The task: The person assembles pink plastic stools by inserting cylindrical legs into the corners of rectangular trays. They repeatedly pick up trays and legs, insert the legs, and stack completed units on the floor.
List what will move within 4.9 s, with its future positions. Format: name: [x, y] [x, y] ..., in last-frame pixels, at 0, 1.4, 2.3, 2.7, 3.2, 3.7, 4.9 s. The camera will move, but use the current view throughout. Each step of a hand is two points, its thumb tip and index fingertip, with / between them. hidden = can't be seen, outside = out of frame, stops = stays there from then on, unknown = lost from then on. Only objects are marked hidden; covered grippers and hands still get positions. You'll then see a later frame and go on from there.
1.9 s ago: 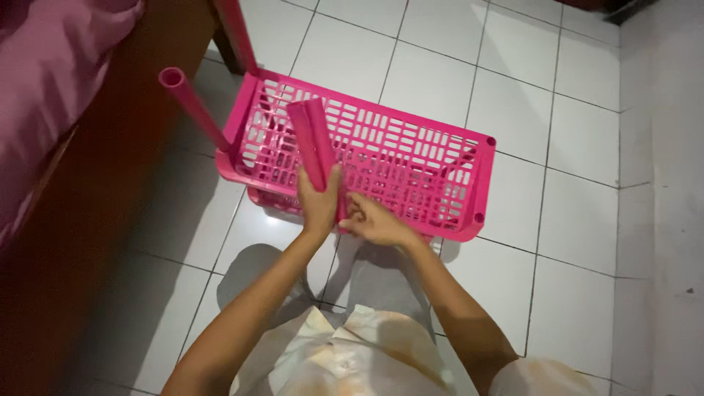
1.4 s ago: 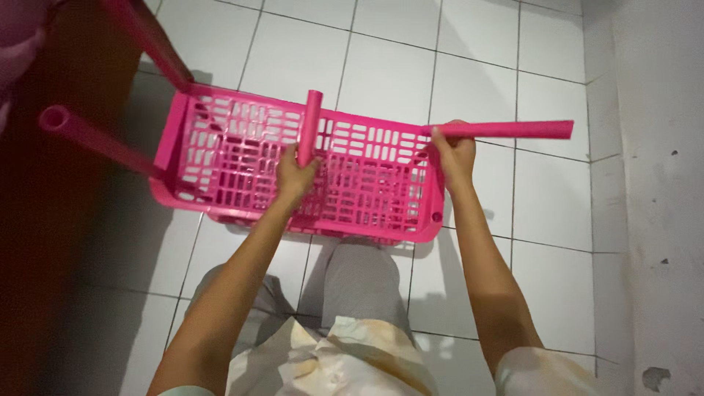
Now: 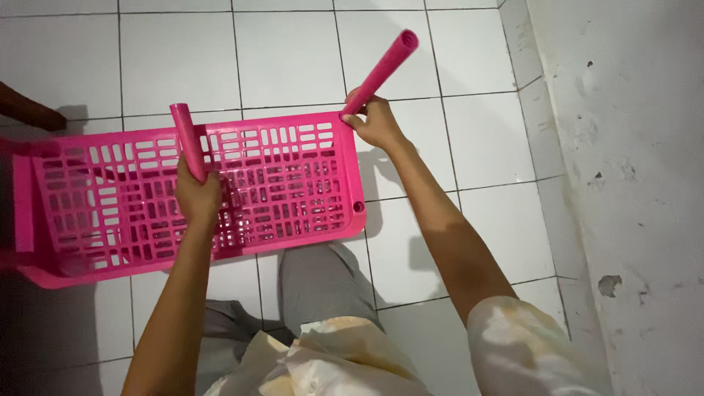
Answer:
pink cylindrical leg: [380, 74] [364, 113] stops
pink cylindrical leg: [188, 143] [278, 176] [406, 179] [416, 177] [396, 173] [374, 179] [398, 218]
left hand: [214, 173]/[187, 150] [289, 178]/[306, 177] [304, 217]/[289, 184] [302, 217]/[288, 183] [305, 217]/[290, 184] [305, 217]/[290, 184] [68, 308]/[69, 276]
right hand: [345, 119]/[349, 105] [325, 228]/[321, 207] [356, 193]/[357, 181] [362, 196]/[362, 187] [357, 198]/[358, 187] [352, 200]/[363, 192] [150, 282]/[150, 279]

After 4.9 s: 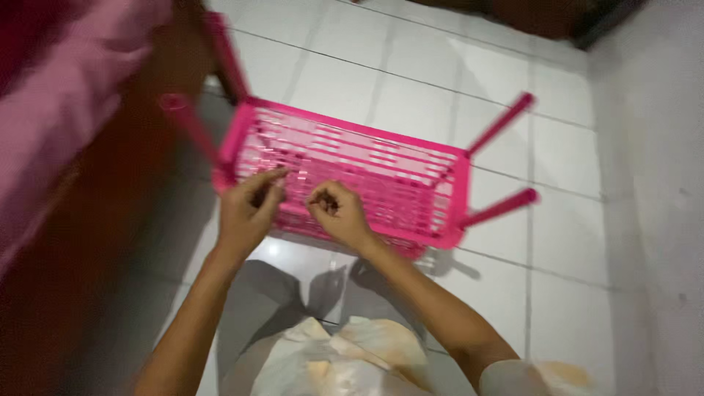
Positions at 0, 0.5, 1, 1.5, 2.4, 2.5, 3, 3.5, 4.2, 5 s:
pink slotted rectangular tray: hidden outside outside outside outside outside [20, 49] [323, 103] [394, 79] [406, 79]
left hand: [280, 188]/[287, 170] outside outside outside outside/[10, 187] outside/[4, 164] [156, 146]/[207, 112] [360, 170]/[374, 171] [395, 147]/[398, 158] [380, 145]/[382, 156]
right hand: [310, 203]/[311, 201] [35, 177]/[29, 116] [1, 49]/[44, 58] [5, 16]/[26, 32] [41, 57]/[40, 45] [75, 71]/[73, 51] [357, 180]/[349, 141] [502, 213]/[481, 184] [514, 129]/[542, 87] [518, 98]/[513, 85]

